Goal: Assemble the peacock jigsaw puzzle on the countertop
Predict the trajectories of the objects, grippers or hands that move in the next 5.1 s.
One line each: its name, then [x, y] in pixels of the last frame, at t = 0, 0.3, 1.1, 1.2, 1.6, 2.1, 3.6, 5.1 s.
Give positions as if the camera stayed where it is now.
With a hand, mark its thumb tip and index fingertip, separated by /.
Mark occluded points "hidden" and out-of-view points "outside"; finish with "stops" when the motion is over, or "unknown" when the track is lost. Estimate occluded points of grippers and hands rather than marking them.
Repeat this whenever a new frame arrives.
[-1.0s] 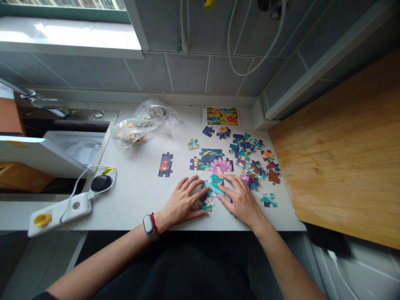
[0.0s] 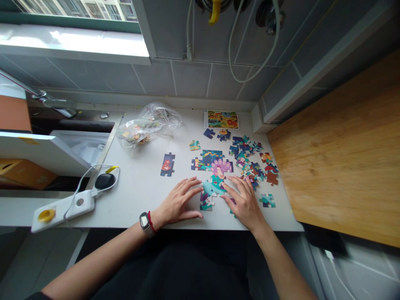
purple and teal piece with green flower: hidden [235, 207] [233, 208] [233, 208] [233, 208] [223, 207] [230, 191] [228, 189]
left hand: [202, 215]/[203, 189] [187, 206]/[192, 199] [184, 208]/[188, 207] stops
right hand: [224, 194]/[221, 184] [238, 202]/[233, 197] [240, 214]/[233, 201] [240, 214]/[231, 201] [238, 214]/[232, 202] [230, 212]/[224, 203] [236, 196]/[227, 190] [228, 193]/[224, 185]

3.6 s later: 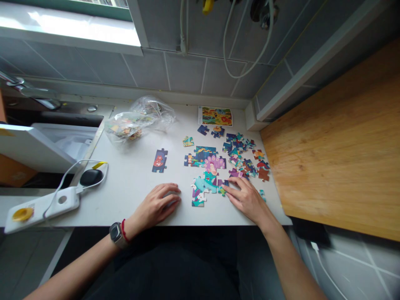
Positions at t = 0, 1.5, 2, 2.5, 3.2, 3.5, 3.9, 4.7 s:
dark blue piece with orange patch: [219, 131] [219, 131] [219, 131] [219, 131] [219, 131] [219, 131] [219, 129] [230, 137]
right hand: [229, 191]/[219, 186] [221, 189]/[216, 182] [245, 184]/[244, 175] [252, 178]/[253, 168] [254, 152]/[250, 149] [233, 139]/[231, 134] [214, 135]/[215, 126] [226, 138]/[229, 125]

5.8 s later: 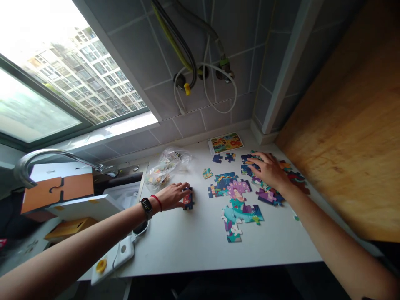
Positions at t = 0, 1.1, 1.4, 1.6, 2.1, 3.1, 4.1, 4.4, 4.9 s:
dark blue puzzle section with red animal: [188, 198] [188, 197] [188, 198] [187, 197] [188, 196] [200, 189] stops
left hand: [184, 206]/[190, 194] [185, 209]/[191, 188] [184, 209]/[190, 189] [184, 208]/[190, 188] [185, 208]/[190, 188] [205, 200]/[200, 183] [202, 201]/[199, 188] [201, 200]/[198, 187] [203, 198]/[202, 187]
right hand: [250, 165]/[247, 160] [247, 169]/[242, 165] [248, 170]/[243, 165] [248, 170]/[243, 165] [247, 171]/[242, 167] [246, 173]/[238, 172] [214, 197]/[207, 190] stops

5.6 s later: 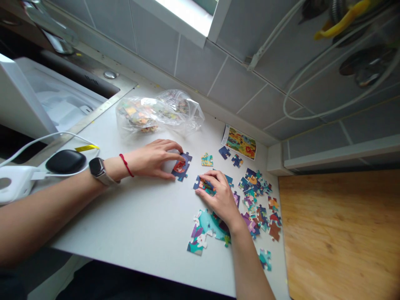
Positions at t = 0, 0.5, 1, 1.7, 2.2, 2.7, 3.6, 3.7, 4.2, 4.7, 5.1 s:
teal piece with yellow leaves: [207, 159] [207, 159] [208, 160] [231, 232] [232, 236] [227, 251] [225, 252] stops
left hand: [176, 177]/[186, 163] [179, 174]/[185, 161] [180, 178]/[185, 169] [182, 180]/[186, 174] stops
right hand: [198, 188]/[197, 177] [216, 171]/[215, 164] [204, 167]/[208, 156] [237, 228]/[229, 223] [235, 249]/[237, 232] [234, 266]/[228, 255] [230, 273]/[222, 258] [230, 274]/[222, 258] [221, 279]/[219, 249] [250, 234]/[259, 220] [249, 225]/[256, 211]

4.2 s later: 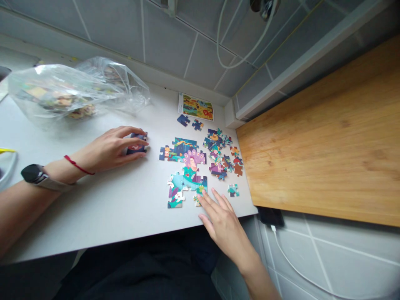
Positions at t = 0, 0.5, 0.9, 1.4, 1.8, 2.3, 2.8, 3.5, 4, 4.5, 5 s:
magenta-purple puzzle piece: [216, 169] [216, 169] [218, 168] [202, 172] stops
left hand: [144, 154]/[147, 148] [144, 154]/[148, 149] [143, 154]/[147, 150] [143, 154]/[147, 150] [143, 154]/[147, 150] [143, 153]/[147, 150] [143, 154]/[147, 149] [163, 160]/[166, 156] [199, 149]/[204, 142] [202, 145]/[206, 137] [209, 142]/[202, 137]
right hand: [202, 215]/[194, 196] [216, 176]/[222, 165] [215, 171]/[218, 158] [208, 176]/[200, 157] [202, 175]/[199, 165] [200, 174]/[199, 167] [204, 172]/[201, 166] [221, 185]/[216, 182] [224, 187]/[218, 183] stops

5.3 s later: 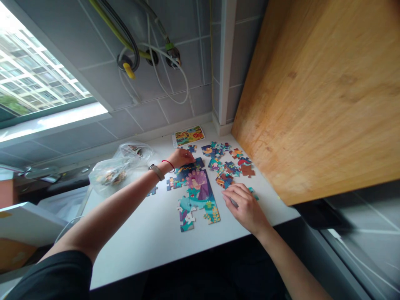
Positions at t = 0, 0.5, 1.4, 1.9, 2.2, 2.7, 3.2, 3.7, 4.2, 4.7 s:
left hand: [197, 161]/[192, 161] [197, 160]/[194, 161] [198, 185]/[203, 172] [197, 186]/[205, 170] [199, 187]/[204, 172] [206, 166]/[211, 158] [212, 169]/[221, 157] [223, 159]/[223, 154] [226, 144]/[224, 138] [228, 148]/[227, 142]

